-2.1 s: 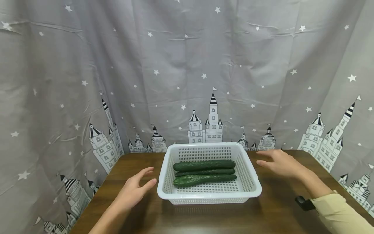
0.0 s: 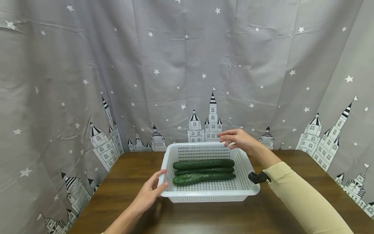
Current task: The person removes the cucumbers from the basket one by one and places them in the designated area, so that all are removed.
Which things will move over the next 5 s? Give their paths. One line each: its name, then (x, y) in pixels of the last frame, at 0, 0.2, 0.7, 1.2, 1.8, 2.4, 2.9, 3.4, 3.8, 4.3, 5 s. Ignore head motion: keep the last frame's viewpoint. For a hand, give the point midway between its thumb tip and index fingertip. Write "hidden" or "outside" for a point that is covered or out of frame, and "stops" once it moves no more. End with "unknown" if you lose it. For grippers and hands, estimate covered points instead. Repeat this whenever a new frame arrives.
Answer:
right hand: (212, 136) (208, 135) (202, 141) (202, 150) (203, 157) (202, 162) (202, 163) stops

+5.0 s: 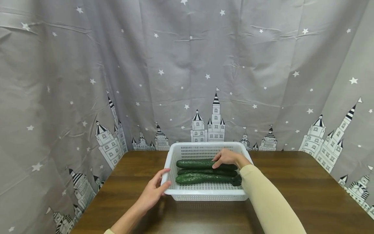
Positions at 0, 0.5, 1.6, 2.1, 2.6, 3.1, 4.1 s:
dark green cucumber: (207, 164) (208, 164) (208, 164) (210, 161) (213, 158) (216, 149) (240, 141)
right hand: (205, 164) (206, 164) (206, 162) (207, 159) (209, 156) (213, 149) (235, 141)

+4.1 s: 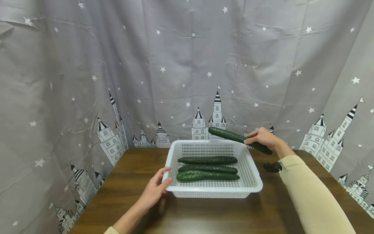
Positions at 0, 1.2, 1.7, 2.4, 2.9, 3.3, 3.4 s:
dark green cucumber: (241, 139) (267, 148) (277, 154) (290, 164) (296, 168) (298, 170) (298, 171)
right hand: (236, 139) (262, 148) unknown

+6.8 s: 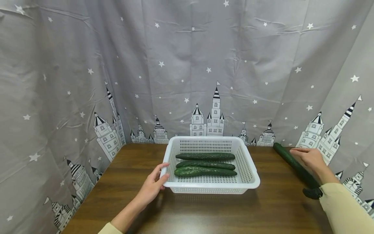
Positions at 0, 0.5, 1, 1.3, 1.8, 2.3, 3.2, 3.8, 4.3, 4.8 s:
right hand: (283, 150) (273, 144) (262, 137) (254, 135) (237, 134) (222, 134) (209, 143) (207, 148) (207, 152) (209, 158)

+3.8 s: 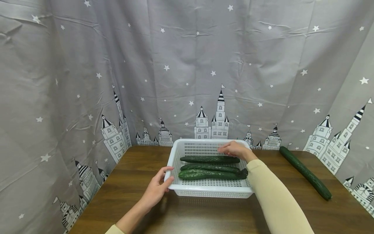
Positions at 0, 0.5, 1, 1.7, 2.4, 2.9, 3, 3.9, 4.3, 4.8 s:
right hand: (211, 150) (211, 155) (213, 161) (214, 162) (213, 161) (214, 162) (214, 162) (211, 160) stops

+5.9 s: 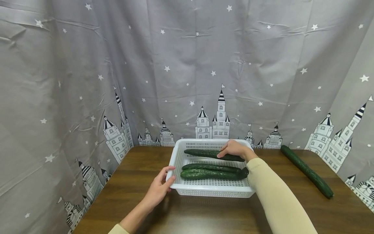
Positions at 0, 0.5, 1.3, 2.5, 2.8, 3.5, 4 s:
dark green tapered cucumber: (214, 154) (217, 148) (228, 137) (259, 142) (266, 145) (278, 155) (285, 164)
right hand: (210, 154) (214, 149) (223, 137) (253, 141) (260, 145) (273, 155) (280, 163)

